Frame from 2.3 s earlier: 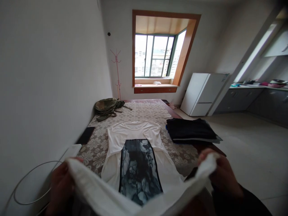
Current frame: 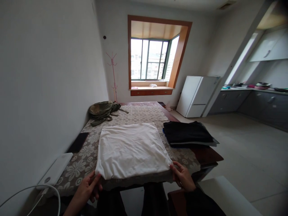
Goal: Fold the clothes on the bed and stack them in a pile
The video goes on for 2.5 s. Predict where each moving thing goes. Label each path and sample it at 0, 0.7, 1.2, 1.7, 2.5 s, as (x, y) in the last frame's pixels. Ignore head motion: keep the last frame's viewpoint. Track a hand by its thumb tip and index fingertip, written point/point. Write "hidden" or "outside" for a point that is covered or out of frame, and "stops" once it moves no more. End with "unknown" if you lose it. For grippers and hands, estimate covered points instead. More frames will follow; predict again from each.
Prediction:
white printed T-shirt: (132, 149) (132, 155) (132, 162) (132, 159) (130, 141)
left hand: (103, 174)/(101, 176) (88, 182)/(86, 190) (83, 197)/(80, 196) (76, 194)/(76, 192) (103, 130)/(104, 130)
right hand: (171, 165)/(170, 166) (180, 173)/(183, 177) (185, 183)/(184, 176) (188, 180)/(187, 177) (155, 127)/(154, 127)

